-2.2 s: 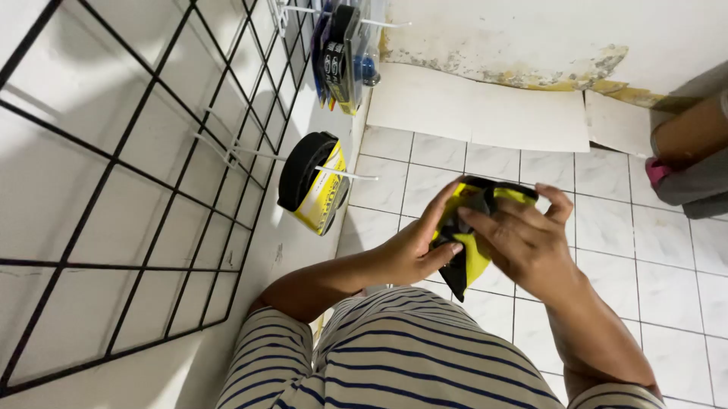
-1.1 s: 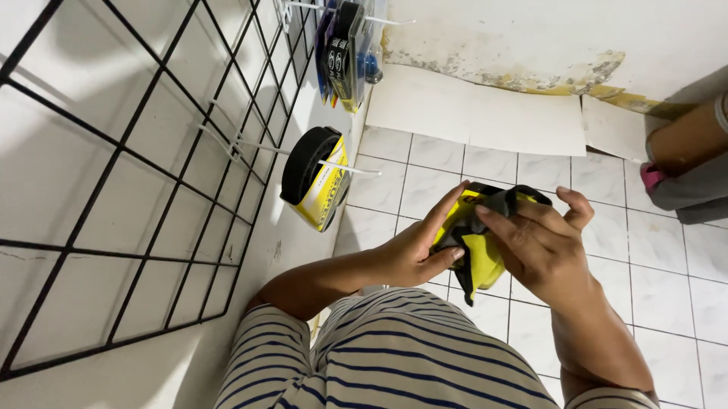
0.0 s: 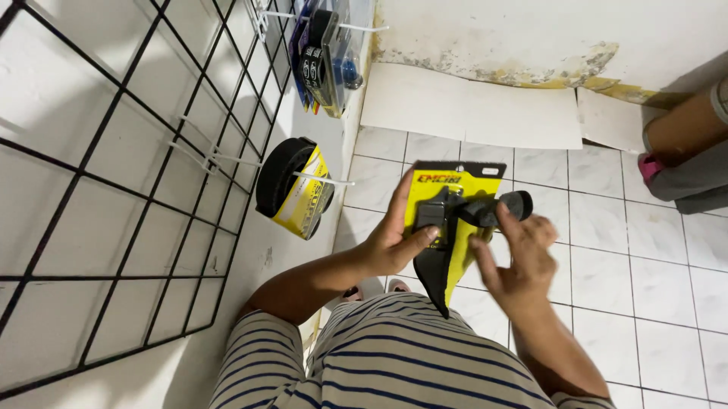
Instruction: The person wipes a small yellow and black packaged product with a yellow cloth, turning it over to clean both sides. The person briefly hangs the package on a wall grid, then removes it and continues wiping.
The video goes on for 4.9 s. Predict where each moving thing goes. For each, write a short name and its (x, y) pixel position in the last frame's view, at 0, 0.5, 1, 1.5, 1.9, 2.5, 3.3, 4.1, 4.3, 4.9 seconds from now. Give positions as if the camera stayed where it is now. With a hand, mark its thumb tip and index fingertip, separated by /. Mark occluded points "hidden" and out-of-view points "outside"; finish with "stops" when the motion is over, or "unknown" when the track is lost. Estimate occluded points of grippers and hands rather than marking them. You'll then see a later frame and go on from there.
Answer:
yellow and black brake pad package: (446, 204) (471, 177) (465, 155) (475, 146) (464, 162) (476, 149) (473, 178) (471, 172) (460, 162) (466, 173)
yellow and grey cloth: (460, 244) (475, 218) (469, 221) (470, 211) (458, 220) (459, 218) (470, 232) (445, 214) (437, 222) (469, 235)
left hand: (438, 231)/(421, 164) (443, 189)/(436, 136) (438, 161)/(412, 116) (440, 161)/(446, 134) (442, 168)/(442, 144) (454, 159)/(449, 138) (439, 191)/(454, 160) (406, 193)/(444, 186) (396, 173)/(436, 147) (434, 192)/(451, 161)
right hand: (475, 234)/(499, 206) (478, 221)/(533, 178) (462, 237)/(496, 198) (451, 242)/(480, 200) (454, 244)/(484, 194) (454, 234)/(487, 180) (468, 235)/(452, 221) (417, 239)/(443, 182) (415, 255)/(437, 196) (489, 232)/(477, 225)

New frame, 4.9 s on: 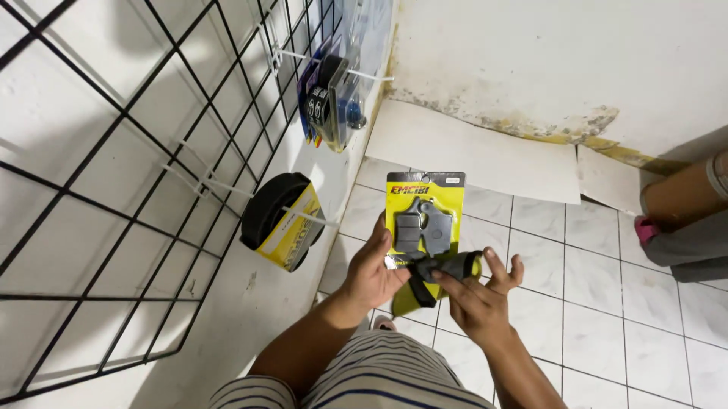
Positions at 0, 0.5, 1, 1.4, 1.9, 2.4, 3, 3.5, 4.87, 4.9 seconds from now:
yellow and black brake pad package: (423, 220) (437, 227) (434, 226) (423, 223) (429, 225) (417, 224) (431, 240) (437, 250) (442, 234) (442, 234)
yellow and grey cloth: (428, 278) (433, 282) (430, 275) (448, 279) (425, 276) (434, 276) (451, 266) (458, 266) (481, 263) (481, 266)
left hand: (392, 236)/(410, 208) (389, 242)/(400, 197) (396, 241)/(398, 198) (395, 232)/(384, 194) (382, 238)/(390, 200) (419, 254)/(372, 199) (437, 274)/(402, 211) (440, 287)/(426, 222) (405, 247)/(408, 217) (404, 246)/(407, 217)
right hand: (448, 278)/(436, 270) (423, 297)/(419, 280) (435, 280)/(410, 273) (466, 274)/(443, 266) (432, 281)/(413, 271) (460, 276)/(442, 265) (454, 283)/(473, 236) (457, 288)/(471, 234) (497, 257)/(493, 252) (500, 261)/(494, 256)

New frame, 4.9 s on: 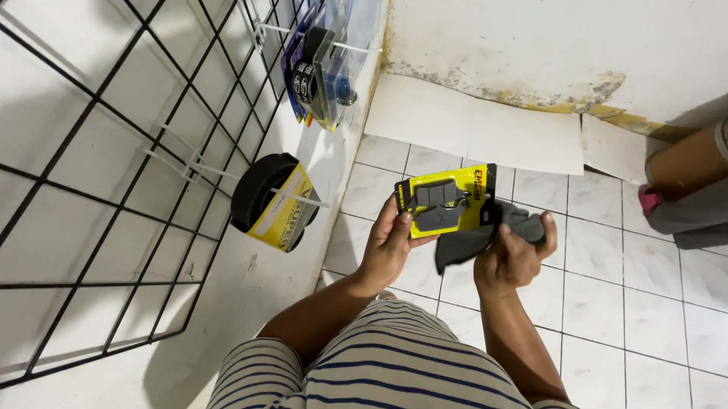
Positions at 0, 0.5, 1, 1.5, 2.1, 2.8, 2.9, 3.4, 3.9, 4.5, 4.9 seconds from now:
yellow and black brake pad package: (446, 201) (445, 196) (448, 191) (444, 197) (452, 199) (433, 196) (432, 202) (461, 200) (470, 198) (435, 193) (434, 188)
yellow and grey cloth: (487, 233) (443, 237) (447, 223) (439, 243) (439, 225) (438, 237) (447, 232) (453, 226) (439, 232) stops
left hand: (407, 215)/(409, 184) (419, 215)/(420, 179) (416, 211)/(415, 173) (413, 212)/(413, 179) (429, 230)/(417, 181) (421, 227)/(403, 179) (428, 233)/(414, 183) (435, 237)/(426, 183) (435, 239)/(425, 181) (421, 221)/(400, 172) (420, 219)/(402, 168)
right hand: (507, 227)/(501, 222) (468, 205)/(464, 208) (446, 222)/(439, 215) (446, 225)/(445, 210) (429, 250)/(419, 224) (434, 246)/(445, 201) (440, 238)/(456, 187) (419, 272)/(414, 216) (422, 250)/(417, 200) (439, 244)/(453, 188) (430, 247)/(448, 191)

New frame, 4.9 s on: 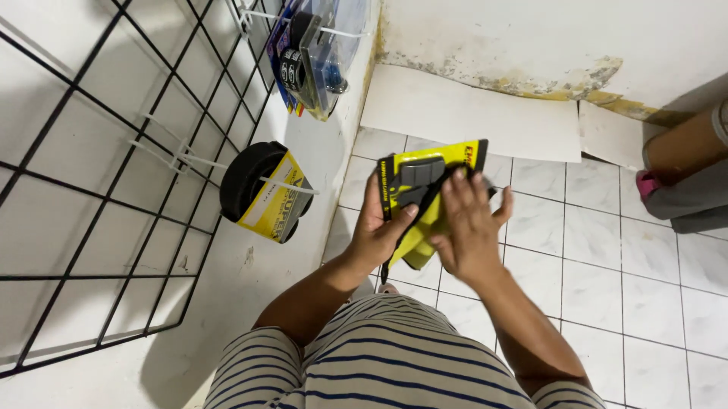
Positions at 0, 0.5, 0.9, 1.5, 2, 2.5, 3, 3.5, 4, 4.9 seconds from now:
yellow and black brake pad package: (428, 178) (427, 174) (427, 170) (449, 174) (431, 172) (445, 180) (421, 188) (416, 186) (435, 174) (440, 171)
yellow and grey cloth: (430, 225) (427, 222) (430, 221) (417, 214) (428, 243) (452, 217) (438, 213) (458, 232) (425, 201) (413, 217)
left hand: (414, 210)/(394, 159) (415, 210)/(394, 164) (419, 207)/(393, 164) (387, 196)/(402, 163) (391, 186)/(387, 152) (417, 197)/(408, 159) (406, 169)/(412, 147) (388, 163)/(400, 129) (403, 165)/(422, 139) (403, 167)/(435, 147)
right hand: (425, 238)/(442, 181) (417, 242)/(438, 190) (416, 224)/(447, 176) (394, 231)/(400, 181) (447, 224)/(428, 217) (490, 178)/(499, 146) (409, 243)/(396, 239) (508, 196)/(527, 190) (393, 238)/(391, 203) (401, 236)/(401, 198)

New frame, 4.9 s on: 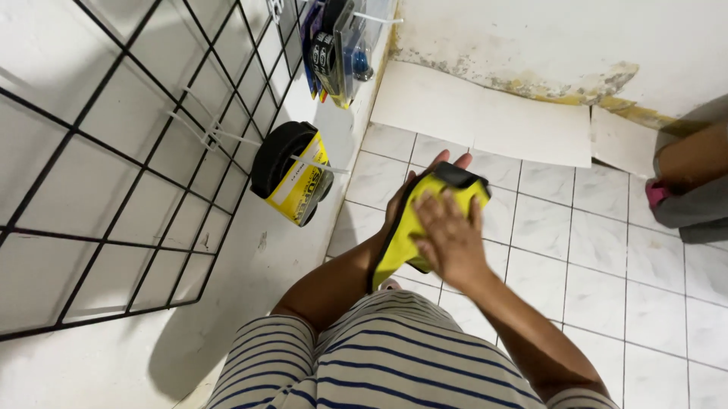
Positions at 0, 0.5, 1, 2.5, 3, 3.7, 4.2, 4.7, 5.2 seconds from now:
yellow and black brake pad package: (452, 176) (441, 180) (430, 183) (471, 181) (457, 180) (430, 182) (422, 183) (428, 210) (431, 214)
yellow and grey cloth: (423, 222) (422, 217) (428, 232) (426, 218) (419, 222) (425, 236) (438, 237) (441, 190) (439, 181)
left hand: (415, 170)/(447, 151) (406, 198)/(449, 172) (403, 164)/(422, 125) (416, 171)/(449, 144) (410, 166)/(440, 136) (395, 156)/(415, 122) (392, 161)/(406, 122) (418, 170)/(451, 149) (424, 178)/(442, 147)
right hand: (410, 239)/(411, 201) (414, 225)/(433, 174) (444, 246)/(421, 237) (426, 214)/(427, 178) (422, 214)/(413, 181) (422, 240)/(407, 224) (438, 243)/(423, 231) (448, 206)/(429, 185) (440, 195)/(423, 176)

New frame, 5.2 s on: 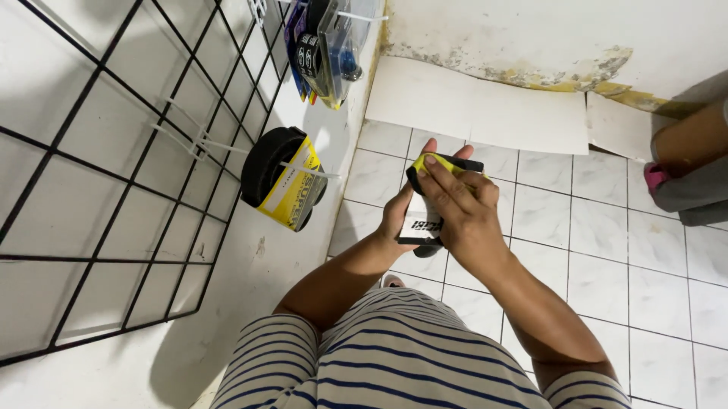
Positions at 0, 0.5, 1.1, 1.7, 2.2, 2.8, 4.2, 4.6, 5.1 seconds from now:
yellow and black brake pad package: (427, 209) (435, 177) (421, 181) (426, 204) (422, 200) (418, 200) (431, 203) (408, 197) (428, 195)
yellow and grey cloth: (432, 176) (422, 215) (440, 230) (437, 193) (443, 208) (449, 212) (465, 210) (439, 217) (438, 209)
left hand: (418, 173)/(434, 140) (408, 156)/(425, 124) (394, 154)/(407, 123) (415, 173)/(434, 145) (414, 176)/(431, 146) (395, 175)/(410, 142) (389, 173)/(424, 173) (367, 169)/(408, 144) (392, 169)/(438, 152)
right hand: (434, 190)/(415, 172) (412, 229)/(395, 211) (444, 225)/(425, 210) (437, 212)/(420, 195) (451, 201)/(432, 182) (453, 201)/(440, 179) (468, 225)/(467, 218) (444, 234)/(429, 232) (429, 214)/(416, 197)

